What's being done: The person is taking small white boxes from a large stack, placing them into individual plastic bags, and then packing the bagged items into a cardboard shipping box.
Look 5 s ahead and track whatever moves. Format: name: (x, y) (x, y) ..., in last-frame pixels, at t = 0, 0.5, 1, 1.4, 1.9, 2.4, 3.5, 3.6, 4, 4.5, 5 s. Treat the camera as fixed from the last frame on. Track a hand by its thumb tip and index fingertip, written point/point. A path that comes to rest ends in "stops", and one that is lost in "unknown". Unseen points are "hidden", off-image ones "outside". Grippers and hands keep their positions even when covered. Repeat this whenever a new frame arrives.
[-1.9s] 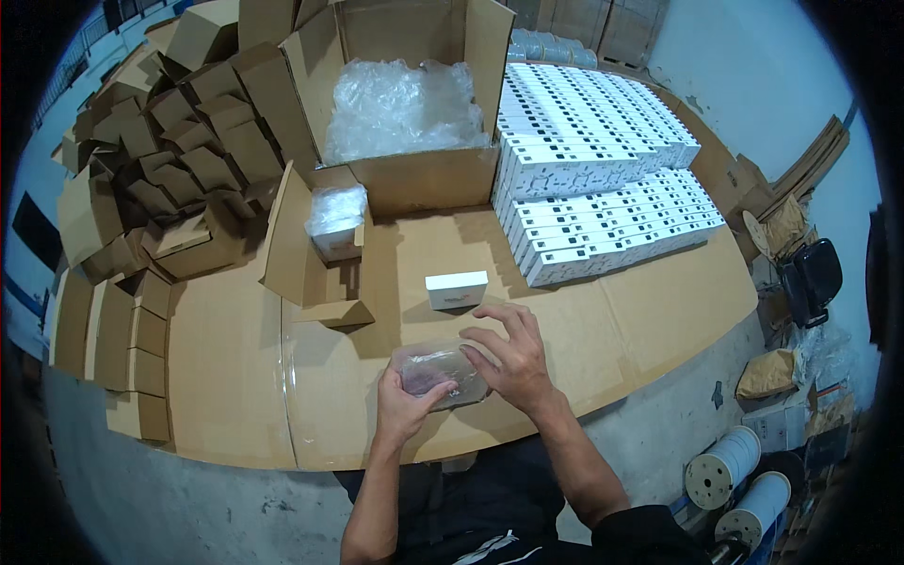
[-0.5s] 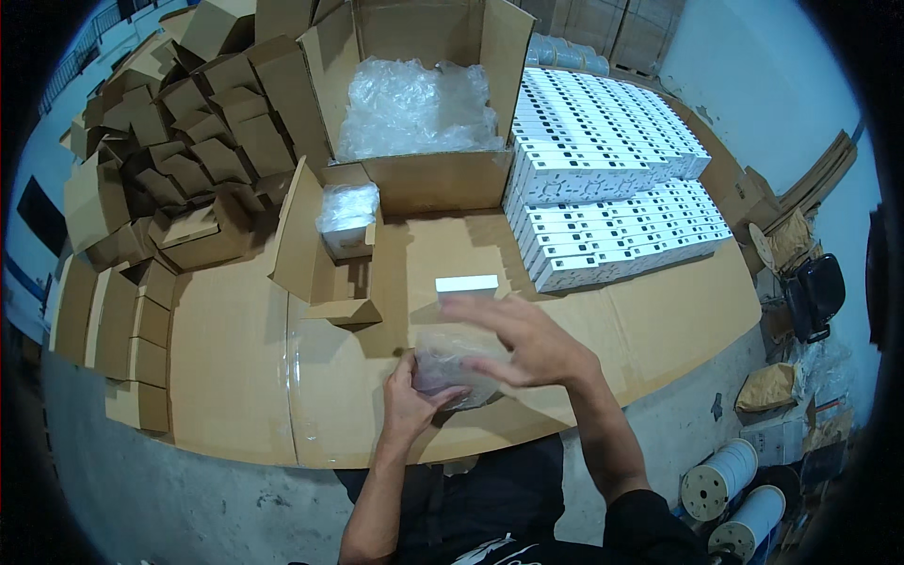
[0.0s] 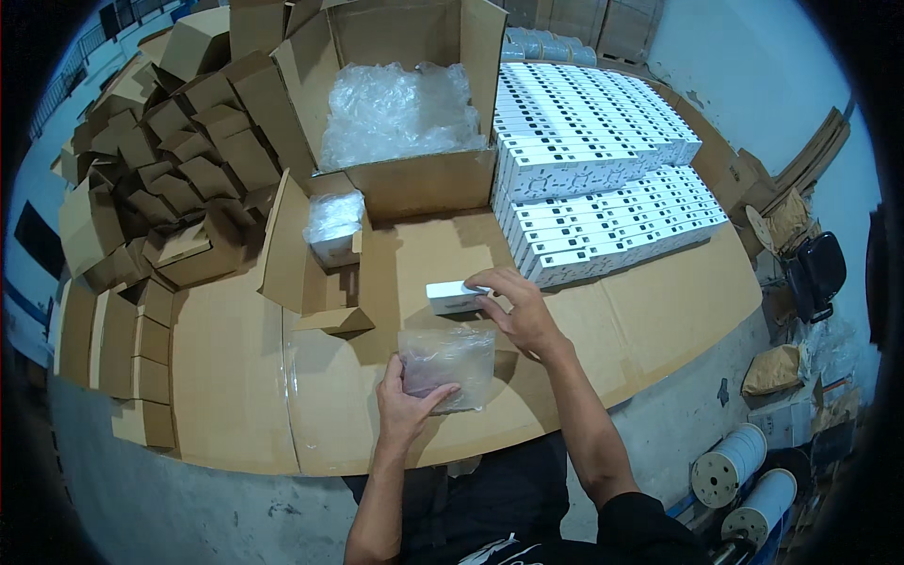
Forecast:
small white box with logo: (458, 297) (464, 274) (455, 326) (453, 345) (440, 330) (448, 351) (456, 332) stops
clear plastic bag: (448, 367) (447, 366) (448, 375) (455, 374) (447, 361) (448, 346) (456, 330) stops
left hand: (457, 383)/(420, 360) (454, 381)/(419, 357) (454, 380)/(419, 357) (437, 364)/(426, 355) (419, 344)/(421, 341) (413, 324)/(421, 324) (430, 320)/(422, 327) (430, 318)/(419, 323) (428, 316)/(409, 301) (442, 333)/(451, 315) (442, 333)/(441, 323)
right hand: (482, 303)/(473, 284) (499, 289)/(511, 284) (492, 314)/(503, 308) (480, 324)/(487, 319) (470, 332)/(459, 331) (470, 316)/(455, 314) (476, 315)/(486, 318) (477, 311)/(486, 309) (485, 330)/(471, 318) (476, 332)/(471, 315) (478, 327)/(473, 309)

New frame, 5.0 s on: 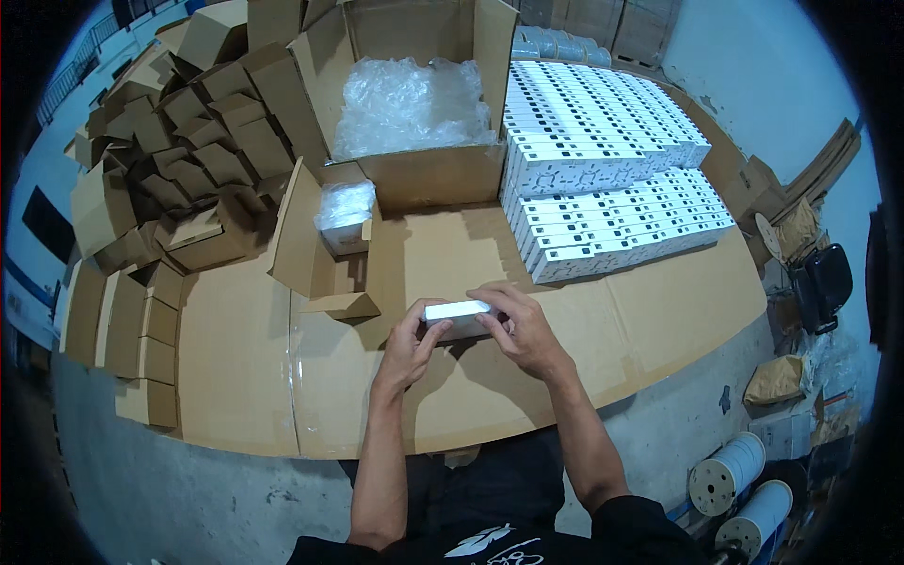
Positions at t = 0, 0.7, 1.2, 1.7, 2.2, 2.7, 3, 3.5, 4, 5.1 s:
small white box with logo: (459, 319) (352, 221) (338, 225) (348, 233) (345, 239) stops
clear plastic bag: (459, 319) (352, 222) (336, 225) (347, 230) (344, 236) stops
small white box with black ports: hidden hidden hidden hidden hidden hidden hidden (672, 158) (666, 160) (463, 294)
left hand: (447, 322)/(446, 312) (443, 352)/(428, 322) (444, 352)/(436, 326) (443, 352)/(435, 329) (441, 353)/(434, 332) (435, 358)/(432, 336) (434, 355)/(432, 340) (428, 348)/(427, 337) (426, 344)/(424, 335) (417, 295)/(435, 286)
right hand: (482, 317)/(478, 299) (398, 227)/(394, 207) (374, 228)/(363, 208) (374, 233)/(365, 216) (362, 233)/(363, 232) (477, 211)/(485, 164) (646, 172)/(656, 144) (669, 169)/(667, 142) (670, 172)/(672, 153) (486, 303)/(487, 281)

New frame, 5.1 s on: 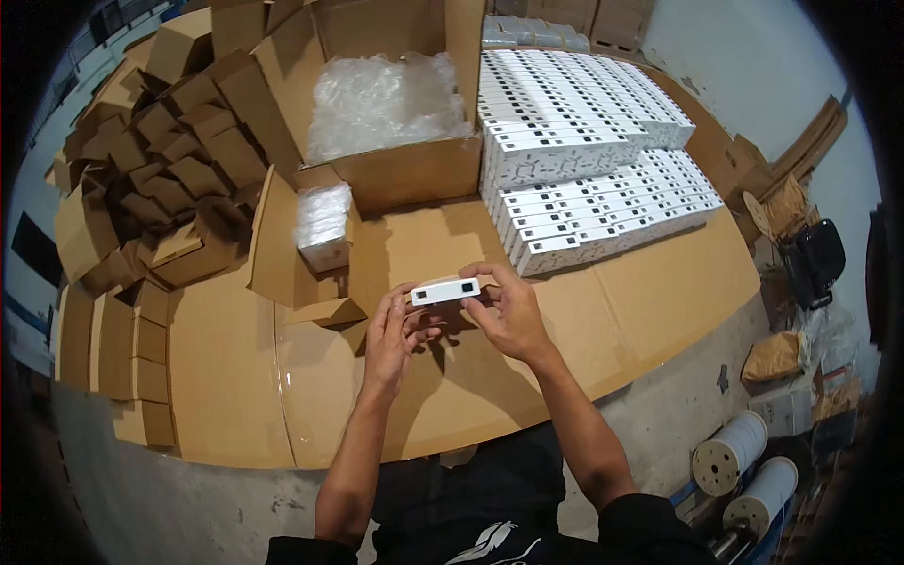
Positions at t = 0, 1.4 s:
left hand: (398, 295)/(416, 285) (433, 274)/(416, 248)
right hand: (470, 299)/(468, 277) (485, 320)/(488, 283)

